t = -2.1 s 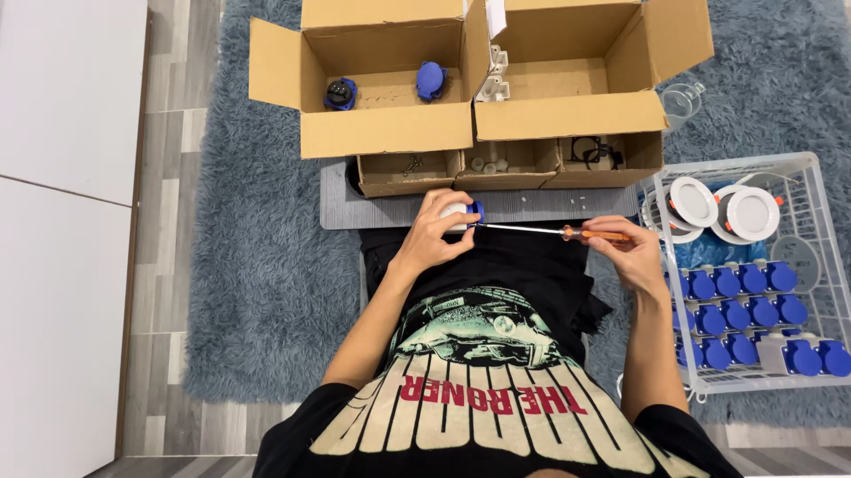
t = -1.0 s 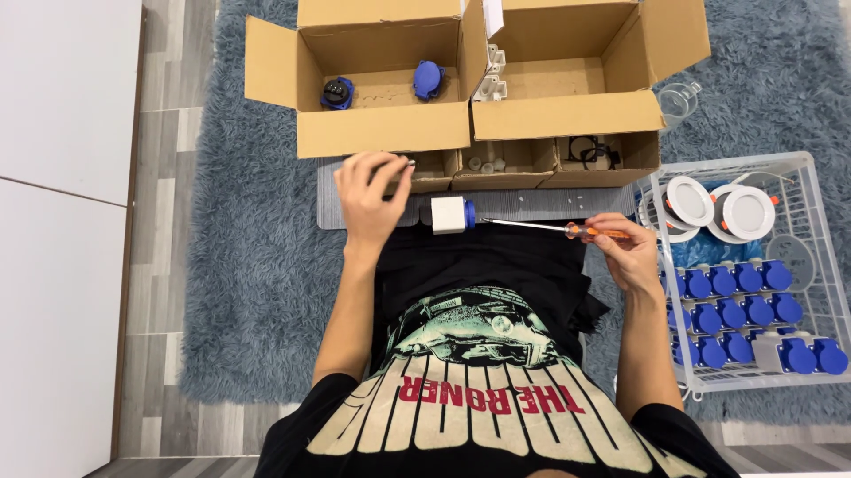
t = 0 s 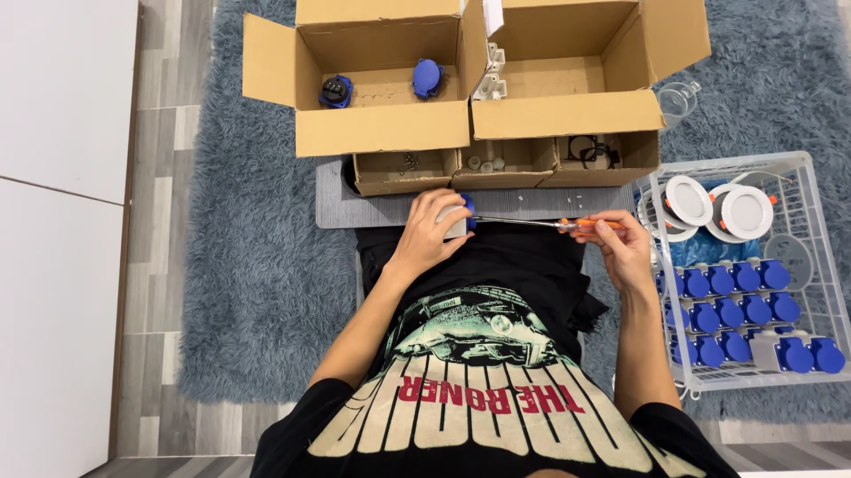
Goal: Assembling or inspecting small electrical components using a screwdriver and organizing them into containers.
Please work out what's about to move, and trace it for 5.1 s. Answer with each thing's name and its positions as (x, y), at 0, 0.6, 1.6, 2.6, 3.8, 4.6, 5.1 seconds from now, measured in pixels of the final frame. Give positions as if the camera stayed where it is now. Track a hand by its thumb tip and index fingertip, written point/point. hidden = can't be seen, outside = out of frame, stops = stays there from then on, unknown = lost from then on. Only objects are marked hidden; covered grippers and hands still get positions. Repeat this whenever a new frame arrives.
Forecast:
orange-handled screwdriver: (553, 223) (548, 229) (543, 234) (542, 235) (538, 232) (547, 234) (549, 233)
right hand: (601, 222)/(594, 216) (594, 227)/(589, 220) (578, 231)/(575, 224) (578, 228)/(573, 223) (584, 222)/(570, 223) (583, 228)/(579, 225) (586, 228)/(579, 223)

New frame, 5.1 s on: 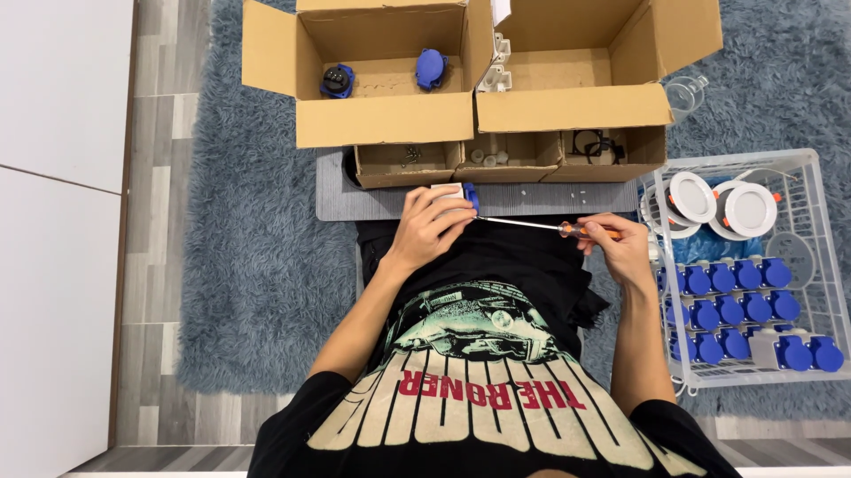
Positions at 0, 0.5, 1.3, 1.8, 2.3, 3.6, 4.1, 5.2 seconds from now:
orange-handled screwdriver: (551, 227) (507, 253) (473, 258) (470, 256) (472, 257) (493, 254) stops
blue socket with flip lid and black terminal block: (471, 198) (470, 203) (470, 203) (470, 206) (461, 210) (461, 244) (470, 256) (444, 251)
left hand: (470, 215)/(476, 213) (413, 176)/(414, 174) (425, 180)/(423, 178) (463, 230)/(480, 202) (462, 233)/(476, 201) (478, 269)/(470, 244) (490, 282)/(475, 254) (457, 263)/(443, 235)
right hand: (588, 222)/(581, 218) (543, 245)/(537, 240) (500, 265)/(497, 253) (504, 266)/(500, 251) (496, 268)/(494, 252) (568, 399)/(562, 381) (522, 255)/(513, 244) (647, 138)/(641, 136)

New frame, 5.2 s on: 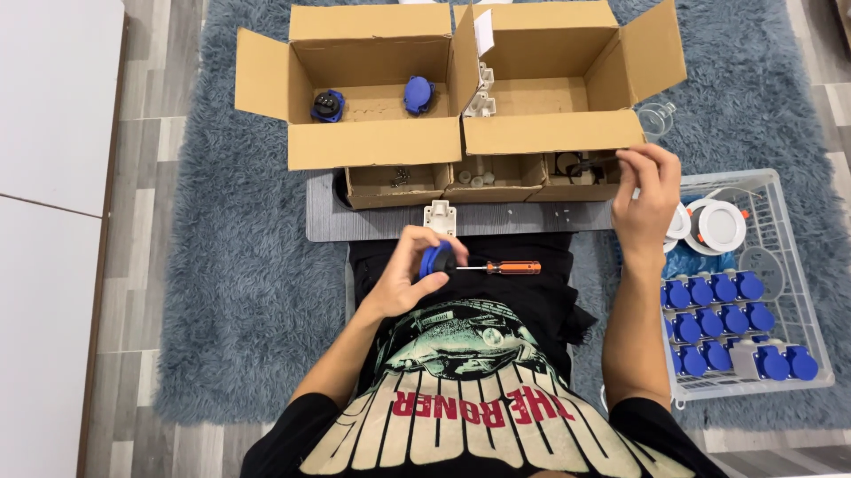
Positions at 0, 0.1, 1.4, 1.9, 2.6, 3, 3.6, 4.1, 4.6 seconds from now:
blue socket with flip lid and black terminal block: (437, 263) (442, 277) (420, 257) (392, 247) (399, 250) (396, 250) stops
left hand: (449, 275)/(436, 248) (449, 279)/(454, 261) (389, 239)/(425, 234) (392, 240)/(398, 231) (407, 236)/(412, 241) (407, 233)/(408, 240) (419, 239)/(417, 252) (413, 234)/(410, 245) (412, 239)/(408, 257)
right hand: (625, 155)/(619, 154) (627, 157)/(620, 151) (499, 279)/(499, 266) (508, 284)/(504, 269) (505, 280)/(502, 268) (505, 280)/(501, 265) (506, 286)/(491, 287) (501, 290)/(496, 277) (494, 294)/(487, 281)

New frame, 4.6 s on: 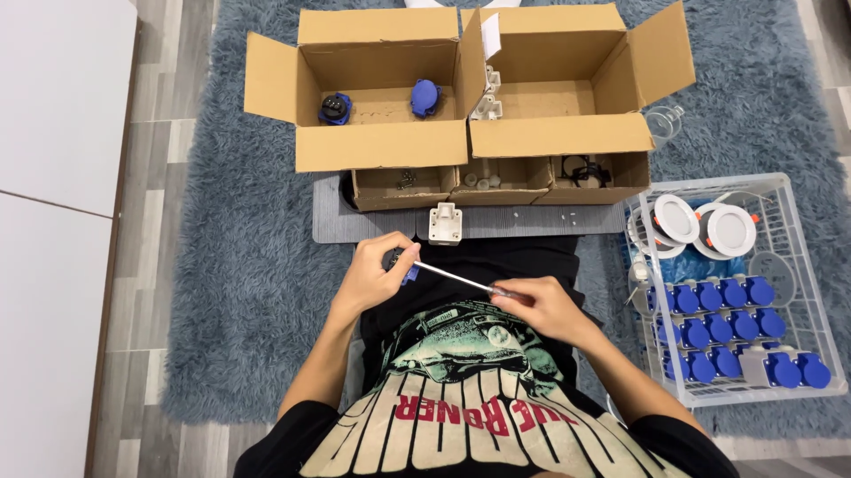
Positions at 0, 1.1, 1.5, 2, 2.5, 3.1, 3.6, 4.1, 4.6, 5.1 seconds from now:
blue socket with flip lid and black terminal block: (400, 264) (393, 257) (391, 256) (393, 248) (400, 248) (401, 248) (400, 244) (401, 250) (393, 248) (390, 249)
left hand: (416, 246)/(412, 264) (409, 237)/(409, 255) (409, 239)/(405, 255) (411, 231)/(406, 244) (421, 231)/(415, 249) (424, 233)/(415, 248) (423, 228)/(412, 242) (425, 234)/(415, 250) (415, 232)/(410, 249) (411, 231)/(404, 248)
right hand: (498, 301)/(491, 288) (490, 302)/(475, 297) (486, 303)/(473, 296) (488, 301)/(481, 287) (489, 299)/(477, 304) (496, 298)/(480, 299) (488, 297)/(485, 279) (489, 304)/(474, 302) stops

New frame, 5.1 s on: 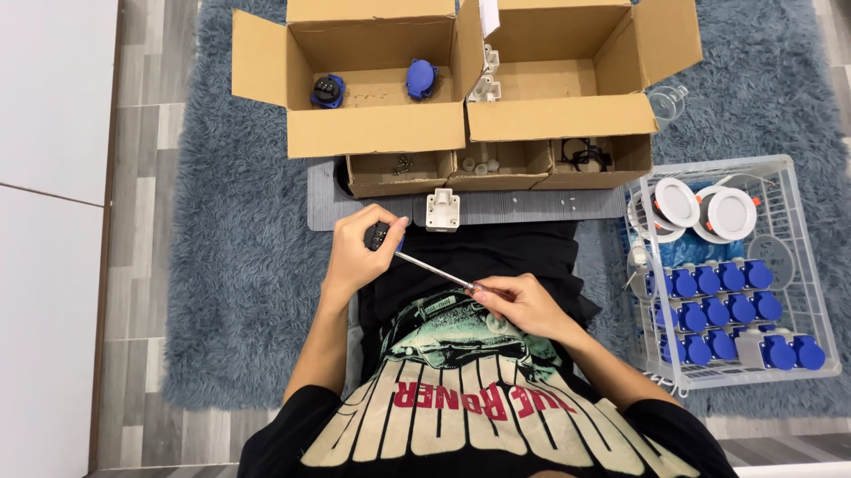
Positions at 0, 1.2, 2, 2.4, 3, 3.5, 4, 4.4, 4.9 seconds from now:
orange-handled screwdriver: (456, 280) (455, 287) (469, 265) (481, 257) stops
blue socket with flip lid and black terminal block: (383, 238) (385, 237) (393, 237) (421, 249) (443, 250) (451, 265) (456, 278) stops
left hand: (404, 219)/(397, 237) (402, 213)/(401, 237) (422, 257)/(409, 224) (426, 237)/(439, 230) (428, 228)/(456, 227) (434, 235)/(463, 245) (439, 253)/(459, 293) (437, 242)/(462, 274) (441, 257)/(472, 283)
right hand: (480, 295)/(467, 292) (478, 291)/(465, 306) (491, 276)/(487, 263) (490, 265)/(488, 252) (444, 278)/(452, 230) (441, 282)/(447, 241) (492, 254)/(470, 258) (441, 299)/(447, 258) (474, 309)/(456, 264)

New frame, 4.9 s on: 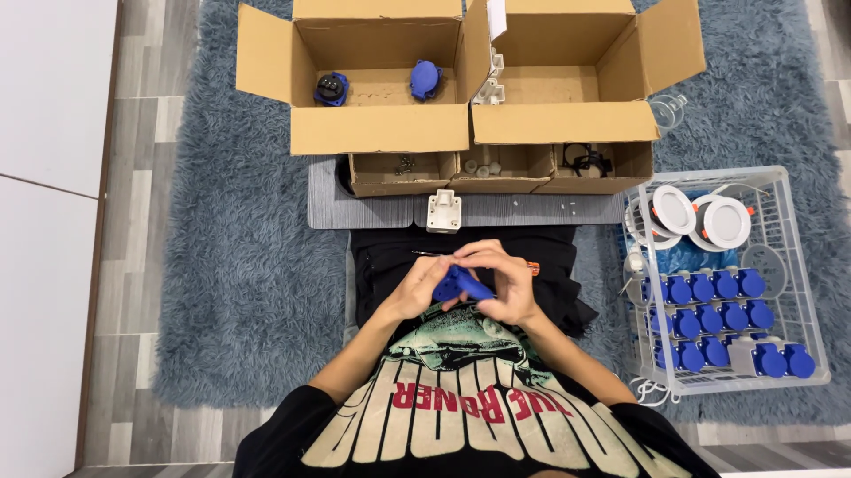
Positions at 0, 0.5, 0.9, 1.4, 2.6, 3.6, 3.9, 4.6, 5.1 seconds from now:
blue socket with flip lid and black terminal block: (457, 283) (464, 289) (457, 266) (458, 258) (459, 249) (456, 249) (458, 252) (455, 250) (458, 258)
left hand: (445, 255)/(475, 283) (455, 269)/(488, 271) (461, 275)/(470, 239) (469, 274)/(468, 238) (457, 264)/(455, 223) (454, 264)/(454, 227) (457, 269)/(457, 233) (455, 265)/(446, 239) (444, 252)/(458, 240)
right hand: (477, 309)/(459, 263) (475, 322)/(468, 274) (452, 277)/(466, 246) (468, 261)/(476, 224) (469, 258)/(469, 238) (467, 262)/(468, 242) (463, 272)/(466, 234) (463, 263)/(462, 256) (452, 277)/(467, 233)

